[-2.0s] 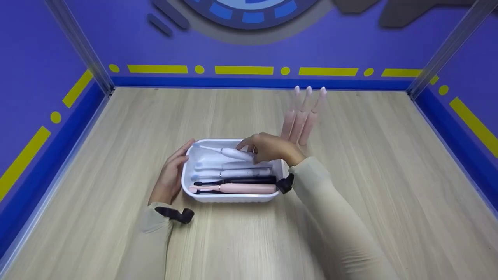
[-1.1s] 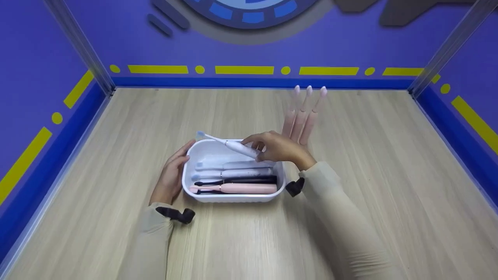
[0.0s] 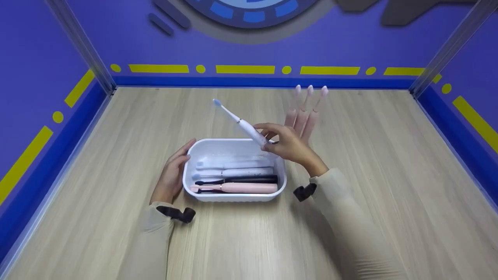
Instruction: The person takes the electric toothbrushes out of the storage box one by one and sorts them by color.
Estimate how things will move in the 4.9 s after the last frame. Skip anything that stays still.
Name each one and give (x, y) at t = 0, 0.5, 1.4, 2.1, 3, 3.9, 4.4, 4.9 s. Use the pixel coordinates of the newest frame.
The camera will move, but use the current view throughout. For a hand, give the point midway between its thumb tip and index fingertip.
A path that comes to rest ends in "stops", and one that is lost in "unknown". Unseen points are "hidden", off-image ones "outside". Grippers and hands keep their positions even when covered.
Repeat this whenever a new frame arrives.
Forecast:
white electric toothbrush: (248, 128) (257, 122) (281, 114) (304, 112) (321, 113) (320, 118) (317, 121) (308, 125)
right hand: (262, 141) (268, 135) (287, 128) (308, 125) (321, 125) (318, 130) (315, 133) (308, 138)

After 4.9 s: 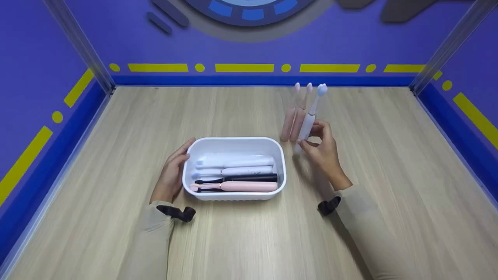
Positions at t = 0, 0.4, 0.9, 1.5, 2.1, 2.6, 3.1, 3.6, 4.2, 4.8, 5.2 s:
white electric toothbrush: (308, 123) (302, 127) (295, 131) stops
right hand: (307, 136) (302, 139) (297, 142) (296, 145) (293, 145) (294, 142) (299, 138) (303, 139) (299, 143) (284, 146) (276, 151)

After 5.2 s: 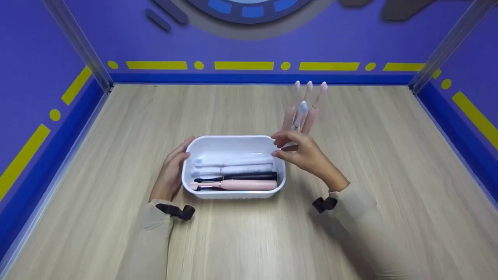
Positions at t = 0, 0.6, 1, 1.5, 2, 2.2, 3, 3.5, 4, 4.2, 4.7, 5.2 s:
right hand: (276, 149) (263, 163) (257, 171) (253, 178) (246, 184) (246, 184) (245, 187) (245, 187) stops

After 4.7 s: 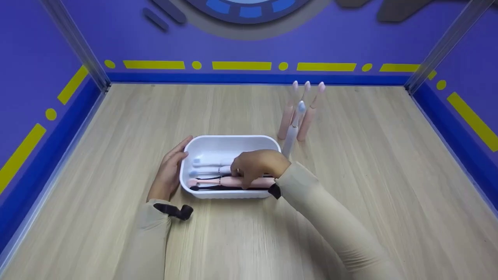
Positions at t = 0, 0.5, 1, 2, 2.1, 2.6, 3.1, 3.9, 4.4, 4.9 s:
pink electric toothbrush: (236, 182) (237, 178) (238, 173) (258, 162) (264, 159) (283, 147) (304, 130) (325, 111) (329, 111) (324, 113)
right hand: (246, 186) (245, 183) (246, 178) (267, 166) (271, 165) (289, 156) (307, 140) (325, 120) stops

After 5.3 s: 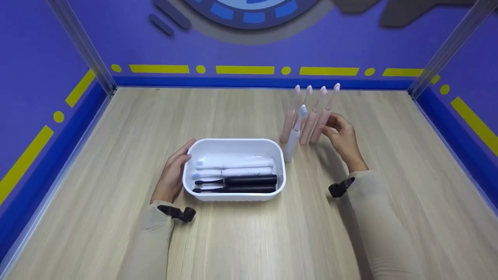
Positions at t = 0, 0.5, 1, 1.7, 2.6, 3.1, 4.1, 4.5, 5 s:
right hand: (325, 124) (323, 127) (323, 127) (323, 128) (341, 120) (348, 114) (295, 128) (269, 139) (252, 147)

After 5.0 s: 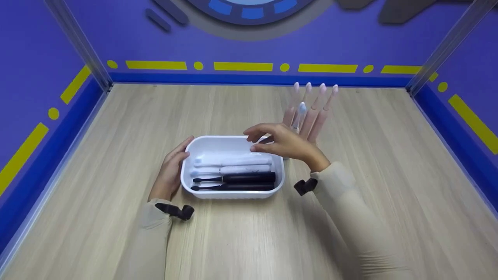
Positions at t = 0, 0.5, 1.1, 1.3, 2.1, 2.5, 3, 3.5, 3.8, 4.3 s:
right hand: (251, 145) (243, 156) (245, 159) (244, 158) (238, 158) (240, 161) (243, 163) (248, 165) stops

